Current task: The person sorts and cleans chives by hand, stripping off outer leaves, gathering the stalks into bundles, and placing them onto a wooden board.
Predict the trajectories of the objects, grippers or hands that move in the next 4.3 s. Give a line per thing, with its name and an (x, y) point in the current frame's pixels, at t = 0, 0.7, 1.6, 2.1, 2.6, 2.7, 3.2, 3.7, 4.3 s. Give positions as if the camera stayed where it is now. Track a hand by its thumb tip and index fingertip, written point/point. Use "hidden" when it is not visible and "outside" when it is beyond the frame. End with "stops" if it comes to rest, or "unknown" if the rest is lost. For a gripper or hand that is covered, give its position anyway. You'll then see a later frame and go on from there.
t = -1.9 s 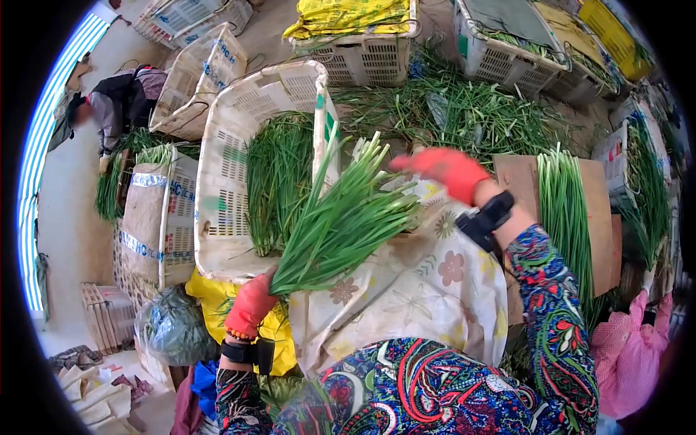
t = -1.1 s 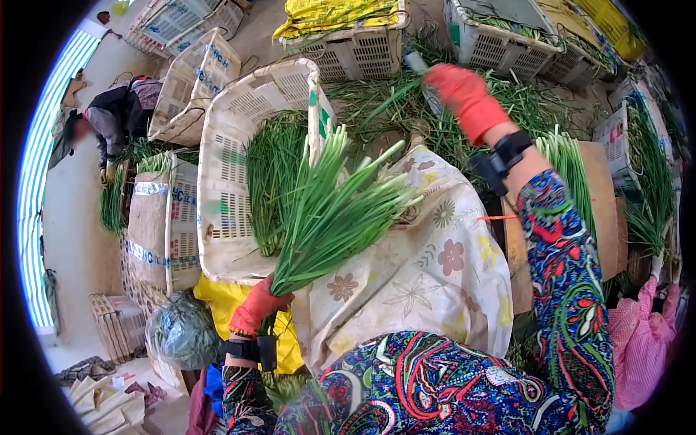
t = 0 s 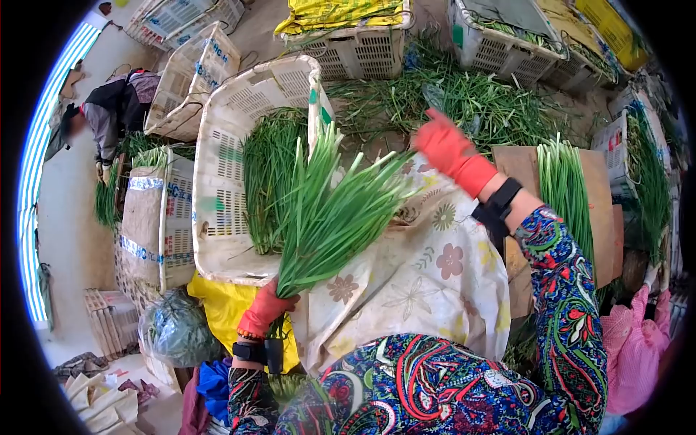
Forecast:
bunch of green chives: (328, 221) (331, 221) (331, 223) (331, 221) (332, 222) (330, 222) (326, 223) (325, 222) (272, 92)
left hand: (298, 298)/(294, 277) (294, 304)/(292, 272) (295, 299)/(292, 270) (301, 295)/(298, 275) (302, 294)/(298, 276) (302, 294)/(298, 279) (303, 294)/(299, 283) (297, 293)/(294, 276) (168, 112)/(190, 72)
right hand: (424, 141)/(424, 140) (383, 157)/(373, 163) (386, 181)/(377, 175) (471, 113)/(467, 109) (427, 167)/(423, 171) (460, 119)/(454, 118) (397, 203)/(390, 189) (392, 197)/(395, 205) (430, 152)/(424, 154)

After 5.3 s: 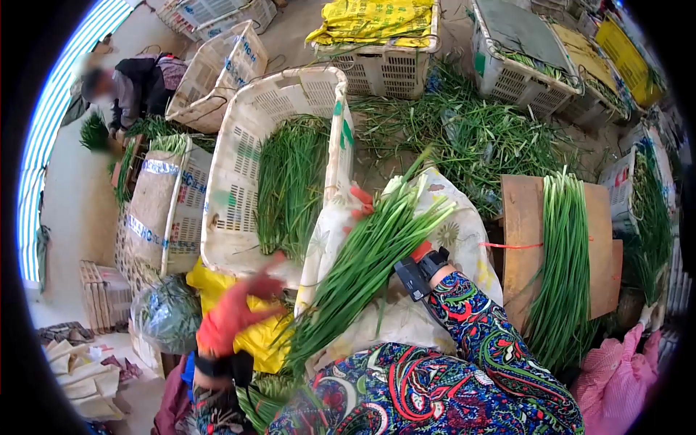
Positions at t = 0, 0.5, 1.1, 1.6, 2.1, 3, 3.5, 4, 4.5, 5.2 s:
bunch of green chives: (359, 261) (357, 267) (352, 288) (355, 288) (344, 288) (346, 286) (351, 284) (346, 291) (347, 287) (347, 283)
left hand: (286, 312)/(278, 261) (311, 307)/(348, 299) (323, 352)/(336, 323) (333, 348)/(340, 315) (325, 340)/(334, 312) (318, 324)/(334, 319) (331, 323)/(342, 317) (311, 308)/(333, 311) (318, 307)/(337, 314) (316, 302)/(335, 304)
right hand: (390, 201)/(354, 192) (435, 159)/(381, 173) (425, 200)/(413, 209) (396, 231)/(388, 234) (469, 173)/(449, 175) (346, 230)/(353, 236) (356, 230)/(377, 253) (509, 73)/(512, 62) (369, 230)/(367, 229) (407, 217)/(403, 189)

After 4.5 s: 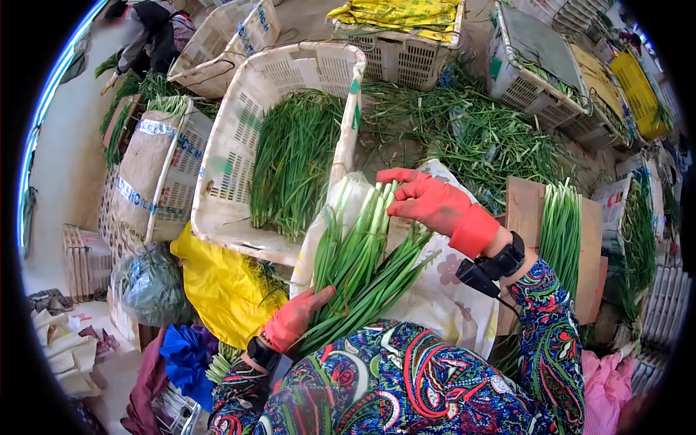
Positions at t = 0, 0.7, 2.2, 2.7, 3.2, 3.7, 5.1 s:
bunch of green chives: (359, 266) (359, 262) (359, 276) (380, 272) (366, 269) (356, 261) (363, 267)
left hand: (327, 285)/(345, 294) (326, 280)/(343, 283) (331, 286)/(347, 283) (354, 299)/(363, 283) (347, 305)/(354, 289) (324, 301)/(336, 285) (330, 309)/(342, 286)
right hand: (395, 210)/(390, 209) (436, 201)/(432, 174) (360, 238)/(371, 239) (446, 140)/(434, 109) (462, 131)/(458, 125) (417, 270)/(393, 239) (415, 255)/(417, 249)

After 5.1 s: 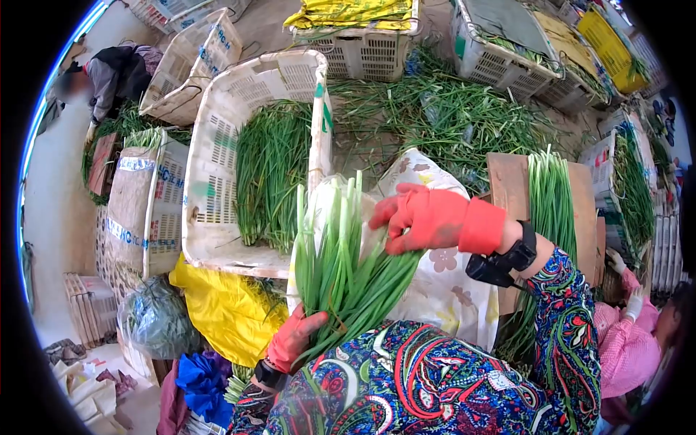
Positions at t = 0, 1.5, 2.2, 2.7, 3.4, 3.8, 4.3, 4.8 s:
bunch of green chives: (348, 270) (344, 268) (355, 273) (339, 267) (378, 260) (383, 253) (388, 241) (496, 70)
left hand: (321, 317)/(332, 292) (323, 332)/(331, 295) (326, 332)/(337, 298) (315, 313)/(327, 284) (364, 275)/(360, 237) (378, 277)/(374, 245) (385, 245)/(391, 217) (374, 109)/(390, 34)
right hand: (395, 251)/(398, 244) (486, 155)/(475, 149) (423, 241)/(413, 231) (439, 219)/(406, 208) (404, 164)/(380, 156) (466, 192)/(419, 185) (444, 143)/(407, 114) (543, 6)/outside

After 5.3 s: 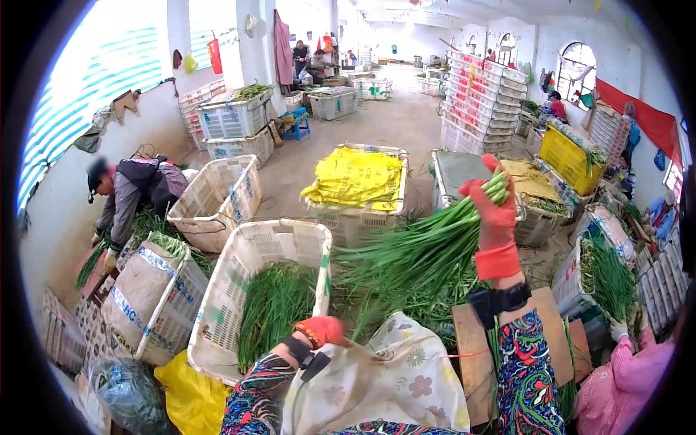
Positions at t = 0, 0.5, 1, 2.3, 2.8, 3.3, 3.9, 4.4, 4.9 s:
bunch of green chives: (424, 245) (364, 306) (365, 331) (346, 334) (341, 334) (336, 331) (357, 314) (347, 330) (336, 349)
left hand: (352, 346)/(352, 335) (336, 347)/(355, 330) (342, 366)/(352, 353) (330, 387)/(343, 381) (325, 395)/(338, 390) (315, 389)/(328, 385) (317, 370)/(306, 335) (335, 383)/(339, 375) (316, 407)/(315, 396)
right hand: (470, 189)/(482, 163) (344, 381)/(335, 370) (343, 402)/(333, 394) (424, 266)/(427, 262) (367, 321)/(365, 314) (439, 238)/(435, 229) (325, 348)/(314, 348) (335, 374)/(329, 373) (354, 397)/(343, 389)

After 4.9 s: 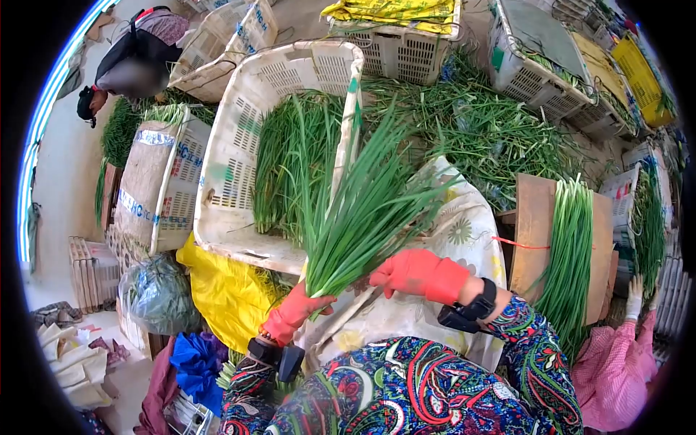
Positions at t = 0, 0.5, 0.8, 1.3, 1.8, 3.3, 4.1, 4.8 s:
bunch of green chives: (364, 212) (371, 225) (354, 228) (370, 237) (371, 240) (356, 253) (377, 279) (591, 272)
left hand: (334, 299)/(333, 279) (316, 314)/(314, 295) (304, 319)/(304, 299) (309, 332)/(317, 309) (320, 326)/(311, 299) (318, 327)/(324, 315) (301, 346)/(316, 319) (540, 199)/(545, 182)
right hand: (384, 291)/(370, 275) (328, 299)/(279, 281) (338, 279)/(288, 261) (332, 275)/(301, 276) (350, 298)/(307, 279) (489, 98)/(499, 92) (360, 292)/(325, 270) (601, 290)/(622, 278)

